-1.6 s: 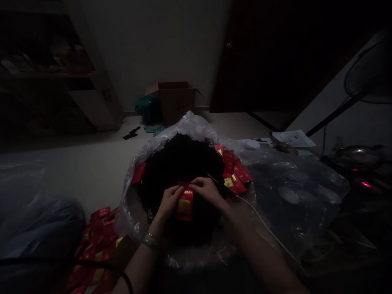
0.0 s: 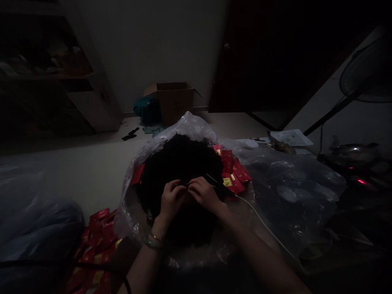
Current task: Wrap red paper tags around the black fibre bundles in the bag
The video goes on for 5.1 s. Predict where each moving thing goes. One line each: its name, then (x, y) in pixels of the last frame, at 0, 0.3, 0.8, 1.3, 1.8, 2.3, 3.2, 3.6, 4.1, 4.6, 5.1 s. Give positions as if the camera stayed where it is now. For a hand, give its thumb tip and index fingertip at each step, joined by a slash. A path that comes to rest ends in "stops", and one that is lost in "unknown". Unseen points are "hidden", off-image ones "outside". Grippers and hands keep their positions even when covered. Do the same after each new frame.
red packet with gold label: (187, 196) (185, 194) (184, 192) (185, 190) (185, 190) (185, 190) (185, 191) (186, 192) (187, 191) (185, 193) (186, 207)
left hand: (184, 192)/(185, 188) (180, 188)/(182, 188) (177, 186)/(180, 186) (181, 190)/(182, 189) (184, 191)/(186, 192) (183, 189)/(184, 191) (182, 192)/(184, 186) (184, 193)/(187, 189) (184, 192)/(184, 192) stops
right hand: (189, 189)/(186, 190) (193, 214)/(191, 195) (199, 202)/(195, 198) (189, 188)/(182, 185) (193, 181)/(187, 177) (191, 176)/(186, 173) (189, 192)/(184, 190) (189, 192)/(188, 191) (193, 191)/(192, 190) (190, 190)/(185, 185) (185, 190)/(185, 189)

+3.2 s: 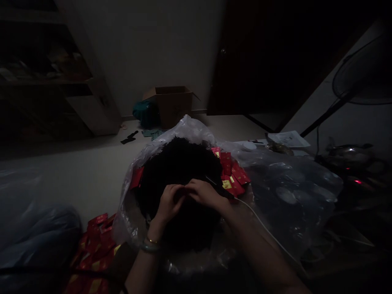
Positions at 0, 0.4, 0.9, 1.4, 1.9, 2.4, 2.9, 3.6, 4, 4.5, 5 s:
red packet with gold label: (184, 194) (185, 195) (187, 194) (184, 196) (186, 210) (185, 205) (182, 198) (184, 205) (184, 205) (184, 207) (184, 210)
black handheld heat sealer with white cord: (220, 189) (220, 189) (220, 189) (220, 189) (220, 189) (220, 189) (216, 188) (193, 190) stops
left hand: (182, 195)/(183, 189) (183, 196)/(186, 191) (183, 195)/(184, 195) (181, 195)/(183, 192) (183, 193)/(182, 193) (192, 203)/(191, 199) (189, 198)/(189, 194) (192, 203)/(190, 201) (192, 202)/(190, 198) (192, 202)/(190, 198) (188, 196)/(188, 191)
right hand: (188, 195)/(183, 193) (189, 195)/(187, 194) (192, 194)/(192, 193) (189, 192)/(184, 188) (185, 193)/(185, 192) (187, 187)/(187, 186) (212, 192)/(211, 178) (191, 194)/(185, 188) (191, 193)/(186, 188) stops

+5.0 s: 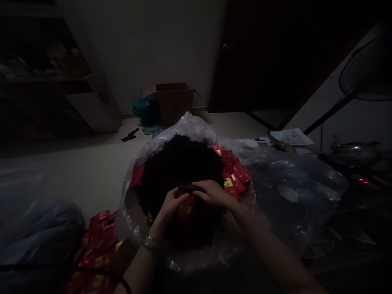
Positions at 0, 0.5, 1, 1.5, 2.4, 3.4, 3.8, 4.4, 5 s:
red packet with gold label: (185, 208) (183, 207) (183, 207) (184, 208) (184, 202) (137, 205) (115, 207) stops
red packet with gold label: hidden hidden hidden hidden hidden (231, 184) (215, 183) (190, 183) (177, 185)
black handheld heat sealer with white cord: (195, 189) (195, 191) (194, 191) (195, 189) hidden (209, 191) stops
left hand: (189, 194)/(189, 189) (181, 187)/(184, 187) (181, 187)/(183, 187) (187, 192)/(184, 183) (182, 187)/(183, 191) (173, 183)/(179, 183) (180, 187)/(182, 185) (185, 187)/(185, 183) (183, 189)/(181, 185)
right hand: (194, 193)/(188, 187) (191, 195)/(185, 188) (190, 195)/(185, 189) (193, 192)/(188, 188) (186, 191)/(186, 188) (201, 174)/(200, 168) unknown

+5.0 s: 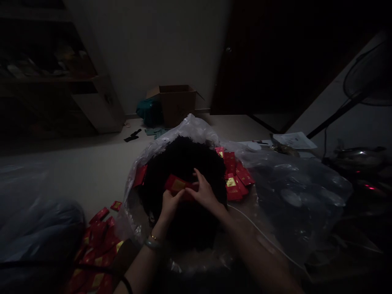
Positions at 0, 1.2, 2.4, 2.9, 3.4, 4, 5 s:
red packet with gold label: (179, 186) (185, 196) (190, 193) (194, 194) (192, 192) (188, 189) (187, 190)
black handheld heat sealer with white cord: (212, 192) (212, 192) (212, 192) hidden hidden (212, 187) (226, 183)
left hand: (186, 189)/(184, 186) (184, 192)/(186, 189) (186, 192)/(181, 181) (189, 200)/(193, 187) (186, 197)/(189, 185) (184, 194)/(183, 181) (186, 195)/(184, 182)
right hand: (188, 189)/(188, 173) (192, 188)/(192, 190) (191, 192)/(183, 193) unknown

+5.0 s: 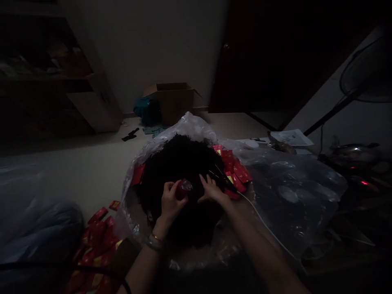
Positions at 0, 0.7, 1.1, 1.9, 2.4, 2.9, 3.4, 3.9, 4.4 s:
left hand: (184, 193)/(181, 181) (184, 194)/(181, 181) (184, 194)/(182, 182) (184, 194)/(181, 182) (184, 195)/(179, 179) (185, 193)/(181, 181) (190, 198)/(183, 191) (191, 203)/(188, 195) (194, 208)/(195, 196)
right hand: (199, 204)/(197, 177) (198, 203)/(190, 192) (200, 186)/(195, 179) (188, 189)/(179, 177) (190, 189)/(182, 180) (188, 188)/(180, 184) (185, 193)/(185, 185) (188, 186)/(187, 190) (188, 187)/(192, 190)

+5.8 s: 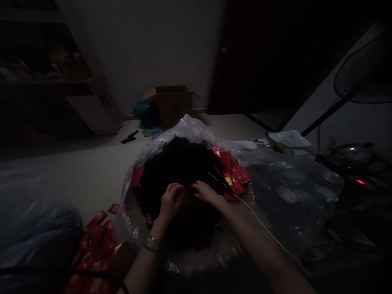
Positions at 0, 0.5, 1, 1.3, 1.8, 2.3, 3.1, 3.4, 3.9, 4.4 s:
red packet with gold label: (183, 197) (184, 196) (185, 197) (186, 198) (185, 199) (186, 198) (187, 209) (187, 204) (184, 213) (182, 203)
left hand: (181, 193)/(182, 186) (179, 193)/(182, 192) (184, 194)/(185, 195) (187, 198)/(188, 200) (184, 196)/(185, 196) (187, 199)/(185, 202) (187, 195)/(186, 193) (193, 204)/(192, 199) (189, 195)/(188, 202) (192, 201)/(188, 198)
right hand: (197, 195)/(190, 190) (200, 185)/(196, 183) (189, 191)/(180, 190) (190, 194)/(183, 196) (191, 181)/(188, 174) (191, 197)/(184, 194) (187, 189)/(187, 191) (188, 186)/(187, 188) (184, 192)/(184, 195) (202, 178)/(204, 171)

